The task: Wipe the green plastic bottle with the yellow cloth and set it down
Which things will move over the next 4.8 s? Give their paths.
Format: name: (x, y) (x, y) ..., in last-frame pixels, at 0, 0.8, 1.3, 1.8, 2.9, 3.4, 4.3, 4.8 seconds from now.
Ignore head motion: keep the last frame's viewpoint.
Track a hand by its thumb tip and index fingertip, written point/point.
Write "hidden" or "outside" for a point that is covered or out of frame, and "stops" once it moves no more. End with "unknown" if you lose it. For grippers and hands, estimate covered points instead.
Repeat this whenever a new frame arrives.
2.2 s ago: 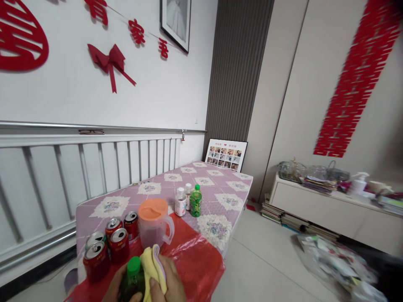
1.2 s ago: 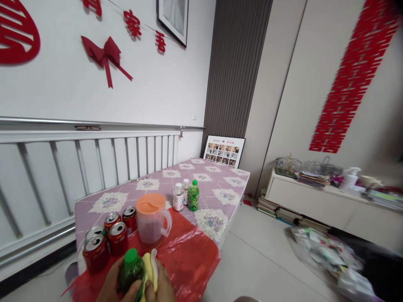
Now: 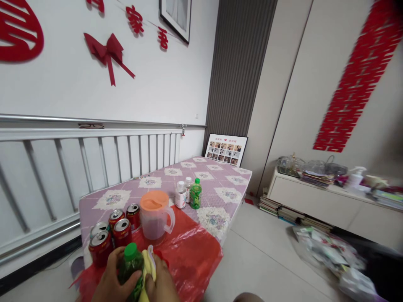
green plastic bottle: (132, 268) (128, 271) (127, 271) (127, 271) (127, 264) (128, 268) (124, 271) (124, 273)
yellow cloth: (148, 268) (147, 293) (142, 270) (148, 280) (141, 269) (141, 295) (142, 260) (144, 288)
left hand: (135, 265)/(126, 249) (126, 269)/(127, 244) (125, 271)/(130, 242) (126, 272)/(129, 243) (128, 270)/(129, 242) (128, 270)/(128, 242) (124, 272)/(130, 243) (125, 269)/(127, 246)
right hand: (151, 276)/(151, 250) (148, 269)/(144, 245) (146, 259)/(141, 238) (146, 258)/(136, 251) (142, 257)/(151, 232) (144, 275)/(150, 251) (144, 249)/(135, 231) (145, 266)/(141, 246)

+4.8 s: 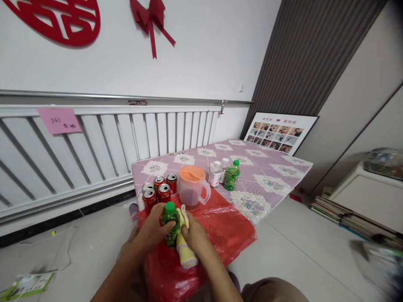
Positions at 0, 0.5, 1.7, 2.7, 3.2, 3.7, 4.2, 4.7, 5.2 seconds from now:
yellow cloth: (184, 240) (183, 249) (184, 229) (183, 248) (177, 246) (180, 263) (184, 245) (177, 204) (173, 207)
right hand: (185, 225)/(182, 209) (184, 232)/(182, 215) (186, 220)/(183, 201) (183, 234)/(180, 218) (182, 236)/(184, 220) (184, 245)/(182, 231) (186, 231)/(183, 212) (183, 209)/(177, 188) (169, 203)/(166, 195)

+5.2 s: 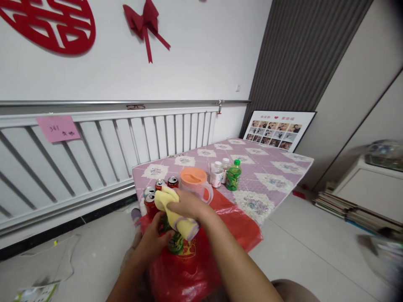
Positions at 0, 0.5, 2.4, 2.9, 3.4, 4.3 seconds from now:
yellow cloth: (175, 211) (190, 230) (190, 238) (194, 257) (191, 243) (192, 260)
right hand: (171, 207)/(167, 200) (187, 223)/(179, 216) (189, 230)/(185, 209) (191, 243)/(186, 224) (191, 232)/(184, 215) (191, 244)/(188, 226)

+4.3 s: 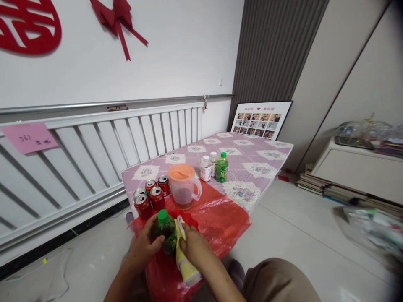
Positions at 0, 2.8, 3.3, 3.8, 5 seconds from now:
green plastic bottle: (167, 232) (167, 234) (168, 233) (165, 235) (218, 201)
yellow cloth: (185, 254) (212, 228) (206, 226) (214, 236) (219, 233)
left hand: (164, 234)/(161, 214) (165, 234)/(160, 214) (165, 234)/(158, 215) (168, 237)/(153, 220) (229, 204)/(213, 186)
right hand: (183, 238)/(180, 222) (212, 226)/(210, 212) (208, 232)/(202, 215) (209, 209)/(206, 202) (230, 189)/(226, 188)

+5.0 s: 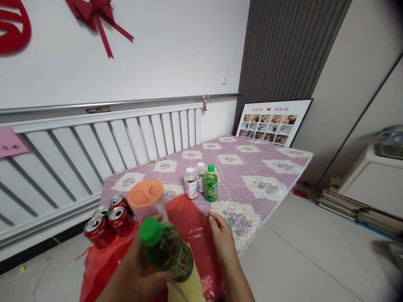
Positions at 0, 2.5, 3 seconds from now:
green plastic bottle: (166, 250) hidden (198, 191)
right hand: (209, 216)/(206, 212) (224, 213)/(219, 210) (222, 210)/(218, 210)

